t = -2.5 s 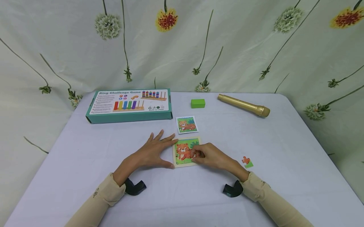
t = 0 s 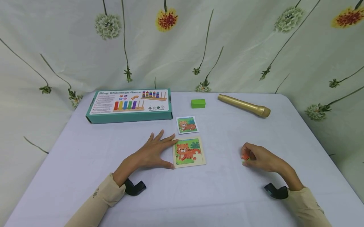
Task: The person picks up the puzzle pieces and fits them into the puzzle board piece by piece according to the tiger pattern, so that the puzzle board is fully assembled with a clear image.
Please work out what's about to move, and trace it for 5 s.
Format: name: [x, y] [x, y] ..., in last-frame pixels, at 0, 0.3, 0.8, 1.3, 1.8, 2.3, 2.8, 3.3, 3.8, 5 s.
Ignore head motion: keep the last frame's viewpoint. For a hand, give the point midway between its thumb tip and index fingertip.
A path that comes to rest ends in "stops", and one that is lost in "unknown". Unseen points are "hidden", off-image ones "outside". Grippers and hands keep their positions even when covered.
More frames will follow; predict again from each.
orange and green puzzle piece: [246, 156] [244, 151] [236, 150] [221, 151] [210, 155] [204, 156] [201, 155] [199, 155] stops
right hand: [236, 160] [233, 154] [225, 149] [212, 149] [202, 153] [195, 154] [191, 155] stops

